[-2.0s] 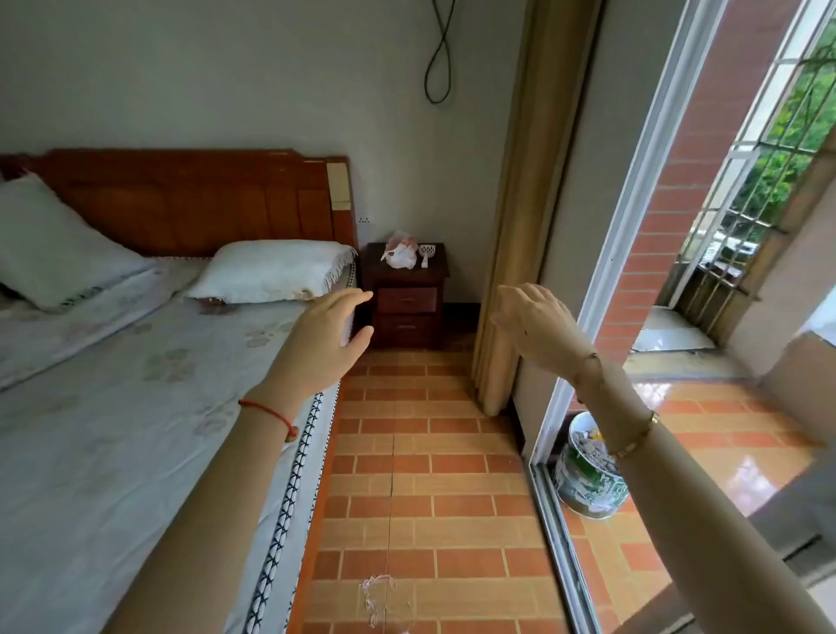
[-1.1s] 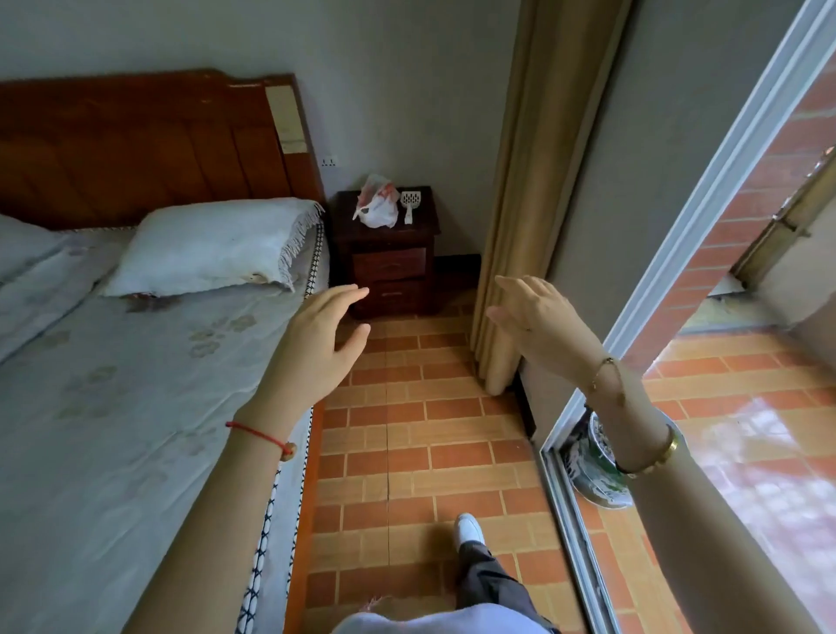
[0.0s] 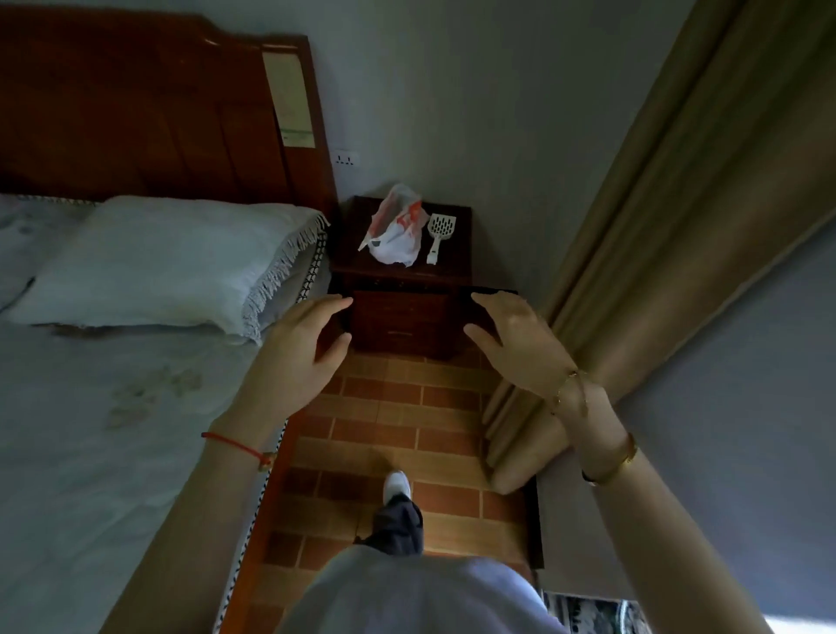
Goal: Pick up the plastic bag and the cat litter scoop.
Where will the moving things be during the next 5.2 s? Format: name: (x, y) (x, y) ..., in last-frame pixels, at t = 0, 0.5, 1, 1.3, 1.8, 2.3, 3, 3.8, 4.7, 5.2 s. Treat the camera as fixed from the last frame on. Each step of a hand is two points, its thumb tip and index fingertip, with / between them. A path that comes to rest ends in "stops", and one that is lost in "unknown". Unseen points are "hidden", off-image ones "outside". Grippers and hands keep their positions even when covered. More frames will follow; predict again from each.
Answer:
white plastic bag with red print: (396, 227) (396, 227) (396, 227) (396, 227) (396, 227) (397, 225) (395, 233) (373, 202) (364, 220) (350, 272)
white slotted cat litter scoop: (439, 234) (439, 234) (439, 234) (439, 234) (439, 234) (440, 232) (443, 241) (434, 205) (405, 200) (356, 239)
left hand: (347, 337)/(349, 299) (359, 220)/(361, 198) (372, 192)/(374, 176) (384, 177)/(382, 172) (380, 207)/(380, 212) (382, 229)/(386, 247) (379, 240)/(377, 254) (353, 209)/(351, 200) (366, 233)/(363, 226) (376, 285)/(370, 285)
right hand: (470, 326)/(478, 291) (440, 216)/(449, 200) (430, 182)/(434, 174) (436, 171)/(439, 171) (431, 200)/(435, 205) (432, 228)/(442, 234) (430, 243)/(437, 249) (429, 201)/(432, 206) (415, 193)/(415, 198) (376, 229)/(379, 232)

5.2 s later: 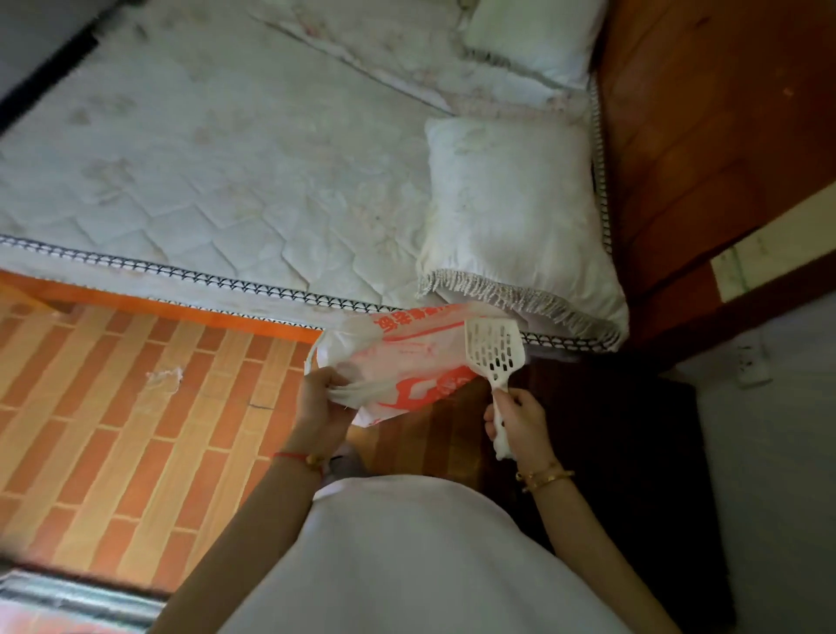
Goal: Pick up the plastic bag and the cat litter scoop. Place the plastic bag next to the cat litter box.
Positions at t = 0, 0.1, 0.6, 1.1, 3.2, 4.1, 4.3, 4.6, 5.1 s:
white plastic bag with red print: (402, 358) (373, 354) (144, 365) outside outside outside outside outside outside
white slotted cat litter scoop: (496, 370) (467, 355) (261, 325) (80, 331) outside outside outside outside outside
left hand: (347, 387)/(346, 379) (318, 388)/(315, 382) (87, 414)/(82, 400) outside outside outside outside outside outside
right hand: (496, 393)/(494, 400) (466, 379)/(466, 387) (261, 347)/(264, 363) (79, 348)/(91, 358) outside outside outside outside outside

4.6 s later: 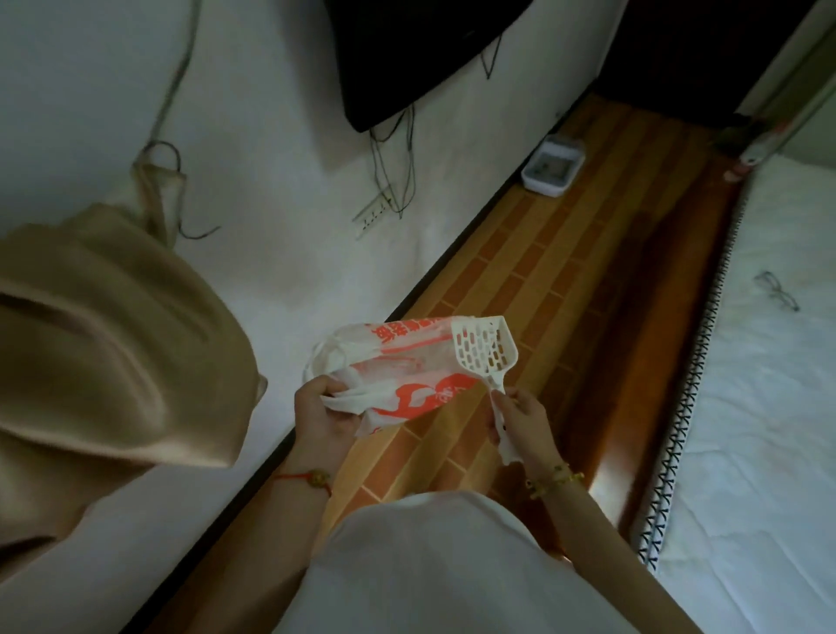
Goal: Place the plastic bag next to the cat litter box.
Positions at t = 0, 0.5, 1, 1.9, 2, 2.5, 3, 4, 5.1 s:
white plastic bag with red print: (392, 370) (450, 299) (529, 211) (617, 112) (622, 104) (635, 88) (658, 49) outside (639, 3)
white slotted cat litter scoop: (491, 369) (538, 325) (616, 224) (682, 115) (688, 103) (698, 84) (720, 43) outside outside
left hand: (342, 393)/(333, 390) (417, 293)/(417, 278) (503, 198)/(506, 191) (610, 78)/(603, 87) (615, 69)/(606, 80) (628, 54)/(618, 67) (648, 28)/(648, 31) outside outside
right hand: (495, 393)/(490, 400) (535, 342)/(532, 347) (614, 238)/(608, 246) (679, 124)/(672, 132) (685, 112)/(679, 119) (696, 90)/(690, 99) (722, 47)/(717, 56) outside outside

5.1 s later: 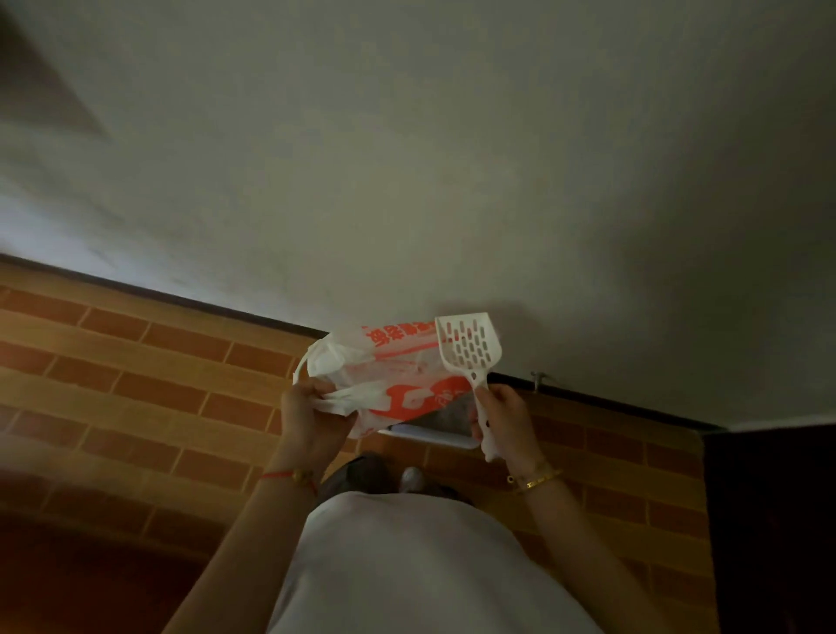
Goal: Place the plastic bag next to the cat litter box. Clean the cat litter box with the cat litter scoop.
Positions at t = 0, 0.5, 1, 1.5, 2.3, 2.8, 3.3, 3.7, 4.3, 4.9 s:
white plastic bag with red print: (385, 374) (369, 375) (357, 361) (347, 372) (344, 390) (342, 402) stops
white slotted cat litter scoop: (474, 367) (451, 368) (424, 355) (384, 365) (361, 379) (357, 384) (376, 378) (394, 378) (413, 383) (419, 388)
left hand: (338, 389)/(353, 360) (314, 394)/(327, 364) (309, 384)/(322, 356) (317, 394)/(317, 380) (326, 417)/(321, 410) (328, 424)/(310, 428) (371, 409)/(359, 394) (381, 417)/(373, 400) (371, 409)/(342, 385) (378, 405)/(375, 395)
right hand: (478, 386)/(472, 396) (456, 385)/(448, 396) (429, 374)/(427, 385) (390, 377)/(390, 384) (369, 386)/(370, 385) (365, 389)/(364, 386) (383, 386)/(383, 387) (400, 386)/(400, 386) (419, 391)/(418, 391) (425, 396)/(424, 397)

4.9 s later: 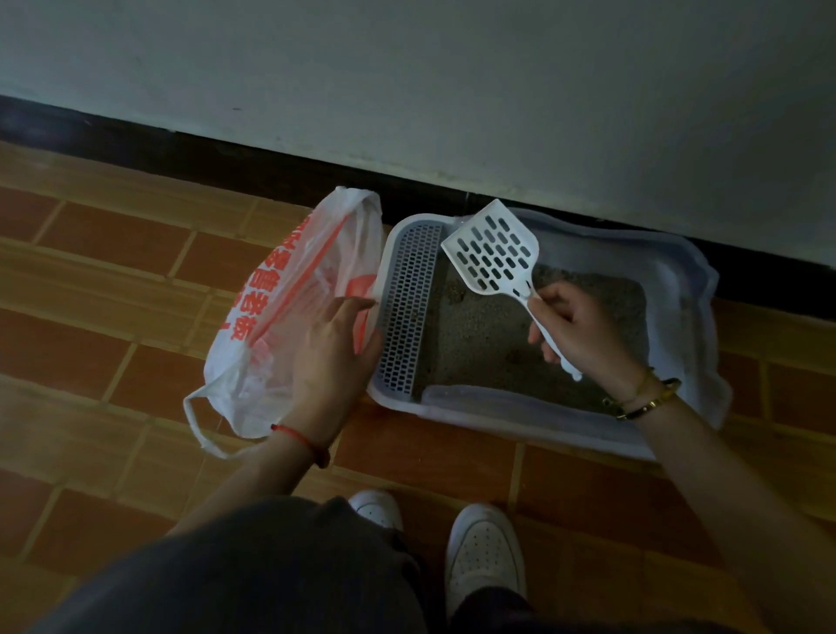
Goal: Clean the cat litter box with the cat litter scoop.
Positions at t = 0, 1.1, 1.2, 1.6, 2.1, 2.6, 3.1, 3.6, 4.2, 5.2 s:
white slotted cat litter scoop: (509, 275) (479, 299) (469, 298) (484, 294) (461, 287) (510, 301) (578, 310) (607, 331) (531, 306) (549, 292)
left hand: (383, 325)/(374, 298) (406, 370)/(402, 341) stops
right hand: (530, 298)/(525, 304) (492, 305)/(502, 317) (483, 306)/(492, 321) (494, 293)/(504, 307) (469, 289)/(476, 308) (532, 314)/(526, 322) (598, 321)/(596, 335) (623, 337)/(629, 352) (545, 318)/(541, 331) (576, 316)/(566, 324)

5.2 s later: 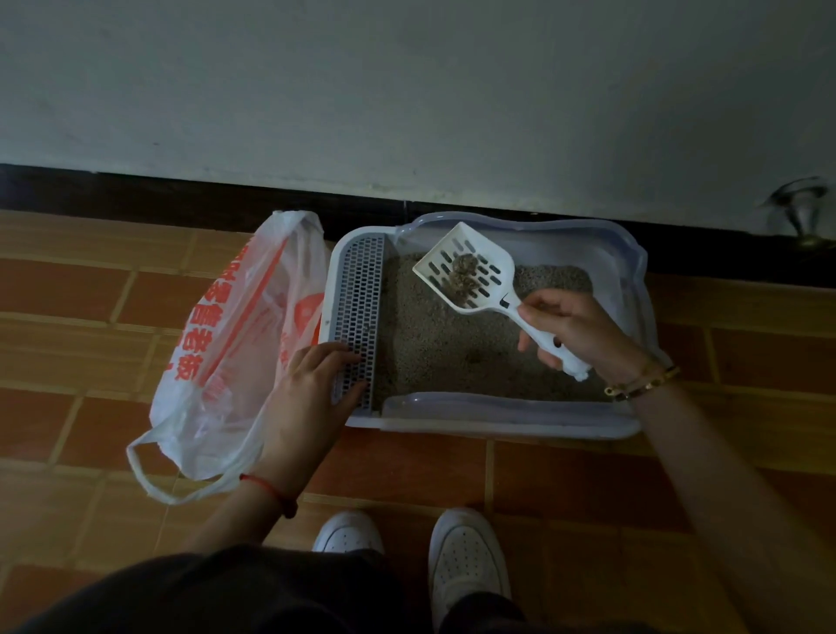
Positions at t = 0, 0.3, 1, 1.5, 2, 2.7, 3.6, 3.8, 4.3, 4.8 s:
white slotted cat litter scoop: (491, 290) (472, 285) (321, 296) (266, 299) (335, 287) (501, 327) (469, 303) (464, 306) (471, 287) (450, 285)
left hand: (360, 386)/(356, 357) (328, 364)/(332, 349) (178, 365)/(184, 315) (173, 345)/(175, 306) (196, 340)/(197, 302) (264, 340)/(272, 310) (358, 380)/(368, 361) (355, 384)/(367, 362) (352, 393)/(365, 367) (314, 376)/(325, 357)
right hand: (519, 310)/(511, 319) (502, 307)/(496, 315) (352, 303)/(357, 313) (311, 313)/(290, 287) (361, 292)/(368, 304) (517, 333)/(518, 350) (476, 312)/(477, 328) (472, 318)/(469, 331) (493, 306)/(484, 316) (476, 304)/(470, 318)

